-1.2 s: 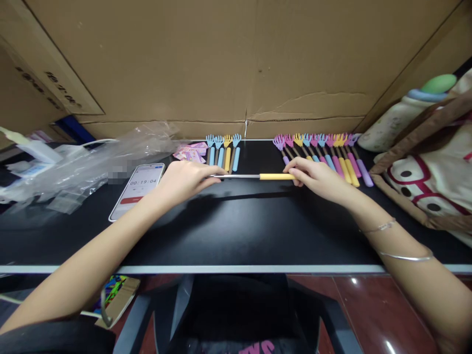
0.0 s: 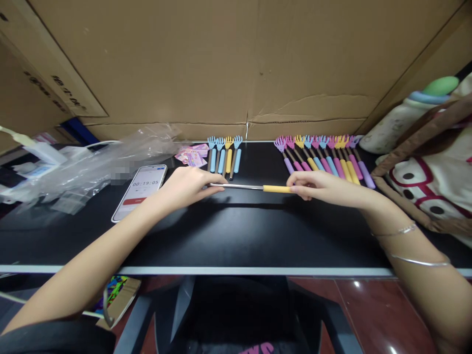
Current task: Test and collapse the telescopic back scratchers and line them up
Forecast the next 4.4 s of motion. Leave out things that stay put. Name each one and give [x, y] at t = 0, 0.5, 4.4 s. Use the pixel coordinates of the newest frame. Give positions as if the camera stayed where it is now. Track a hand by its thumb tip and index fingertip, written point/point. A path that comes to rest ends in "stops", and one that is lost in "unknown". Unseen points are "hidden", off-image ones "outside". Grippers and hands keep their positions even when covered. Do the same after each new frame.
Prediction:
yellow telescopic back scratcher: [254, 187] [255, 209] [254, 212]
left hand: [222, 187]/[221, 184] [223, 210]/[220, 206] [217, 245]/[229, 241]
right hand: [288, 190]/[293, 194] [292, 215]/[292, 213] unknown

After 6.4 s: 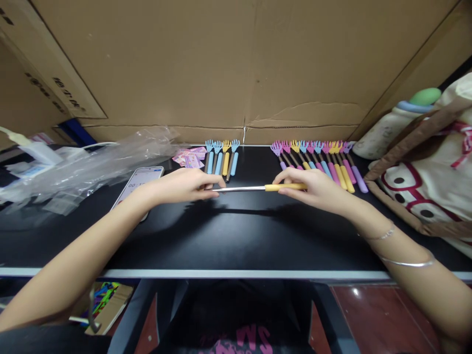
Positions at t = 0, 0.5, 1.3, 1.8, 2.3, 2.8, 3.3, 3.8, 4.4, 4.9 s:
left hand: [217, 193]/[218, 194] [219, 188]/[219, 185] [222, 191]/[219, 194] [221, 191]/[219, 190] [220, 191]/[225, 188] [224, 197]/[219, 201] [228, 198]/[226, 211] [224, 191]/[220, 189] [226, 192]/[224, 197] [225, 193]/[219, 194]
right hand: [279, 191]/[276, 187] [278, 189]/[277, 191] [274, 195]/[269, 190] [274, 195]/[271, 191] [272, 198]/[267, 201] [271, 198]/[268, 204] [273, 195]/[272, 194] [273, 192]/[270, 190] [277, 189]/[274, 184] [271, 192]/[270, 189]

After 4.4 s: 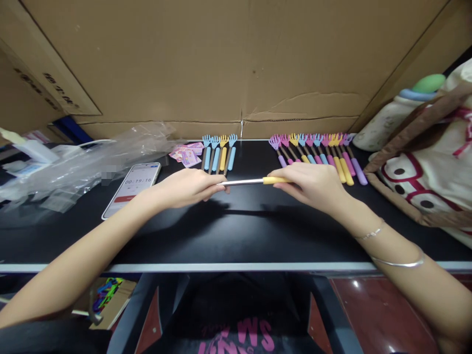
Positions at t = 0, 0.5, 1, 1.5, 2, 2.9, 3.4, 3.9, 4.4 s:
yellow telescopic back scratcher: [254, 181] [250, 182] [251, 184] [250, 184] [249, 185] [245, 187] [245, 187] [245, 186] [250, 192]
left hand: [222, 186]/[222, 191] [222, 187]/[217, 188] [224, 187]/[224, 184] [224, 187]/[225, 182] [224, 186]/[228, 180] [222, 185]/[218, 194] [223, 193]/[220, 197] [221, 188]/[214, 193] [215, 197]/[211, 203]
right hand: [274, 182]/[272, 177] [269, 185]/[268, 182] [268, 185]/[266, 187] [273, 187]/[273, 185] [273, 183]/[277, 193] [268, 186]/[268, 190] [267, 189]/[267, 186] [269, 186]/[270, 186] [276, 196]/[278, 197]

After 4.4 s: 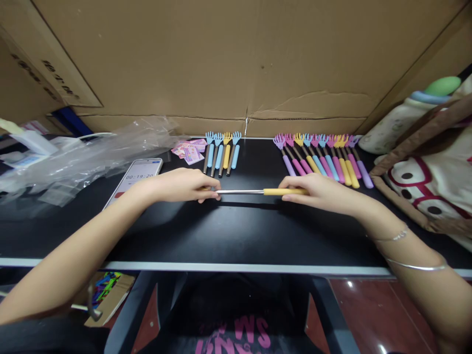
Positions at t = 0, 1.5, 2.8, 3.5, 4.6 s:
yellow telescopic back scratcher: [254, 192] [254, 184] [254, 183] [252, 180] [245, 179]
left hand: [218, 196]/[214, 202] [218, 189]/[217, 200] [222, 183]/[215, 183] [220, 183]/[211, 187] [219, 179]/[211, 179]
right hand: [281, 197]/[282, 198] [281, 185]/[282, 186] [277, 186]/[278, 194] [288, 186]/[291, 186] [286, 181]/[284, 193]

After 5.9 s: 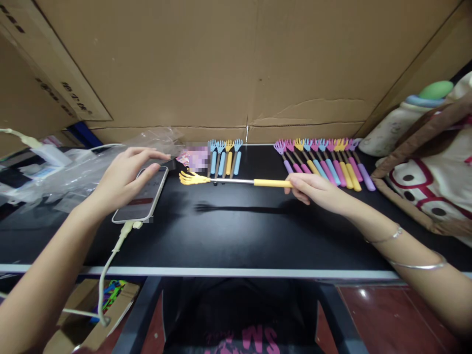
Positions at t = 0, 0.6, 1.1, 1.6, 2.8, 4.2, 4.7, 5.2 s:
yellow telescopic back scratcher: [245, 182] [248, 184] [248, 188] [248, 182] [243, 183] [249, 181] [251, 177] [258, 168]
left hand: [161, 166]/[169, 161] [229, 187]/[227, 184] [218, 191]/[216, 194] [217, 183]/[216, 184] [214, 183]/[214, 182] [216, 184]/[211, 181] [217, 178]/[212, 175] [211, 159]/[212, 163]
right hand: [290, 179]/[289, 194] [289, 181]/[289, 192] [290, 192]/[294, 194] [293, 180]/[293, 189] [283, 187]/[287, 189] [293, 179]/[298, 184] [295, 175]/[301, 176] [304, 163]/[312, 171]

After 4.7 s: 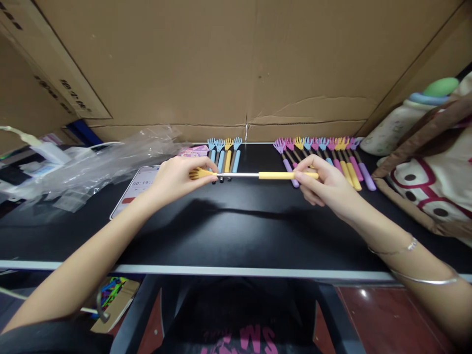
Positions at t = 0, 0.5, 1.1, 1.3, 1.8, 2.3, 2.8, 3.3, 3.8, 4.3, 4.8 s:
yellow telescopic back scratcher: [249, 175] [256, 166] [253, 173] [252, 173] [252, 177] [252, 177] [249, 179] [249, 182] [248, 185] [243, 175] [242, 181]
left hand: [215, 176]/[211, 174] [209, 157]/[209, 161] [215, 172]/[213, 173] [215, 174]/[212, 175] [218, 180]/[215, 181] [218, 178]/[215, 180] [217, 180]/[214, 181] [219, 182]/[215, 182] [222, 185]/[218, 184] [216, 177]/[211, 177] [219, 183]/[215, 184]
right hand: [293, 173]/[300, 175] [303, 162]/[311, 169] [295, 173]/[300, 174] [294, 176]/[297, 174] [290, 177]/[290, 177] [290, 178]/[293, 178] [285, 181]/[292, 189] [284, 183]/[291, 193] [284, 185]/[289, 202] [290, 178]/[292, 184] [288, 182]/[287, 197]

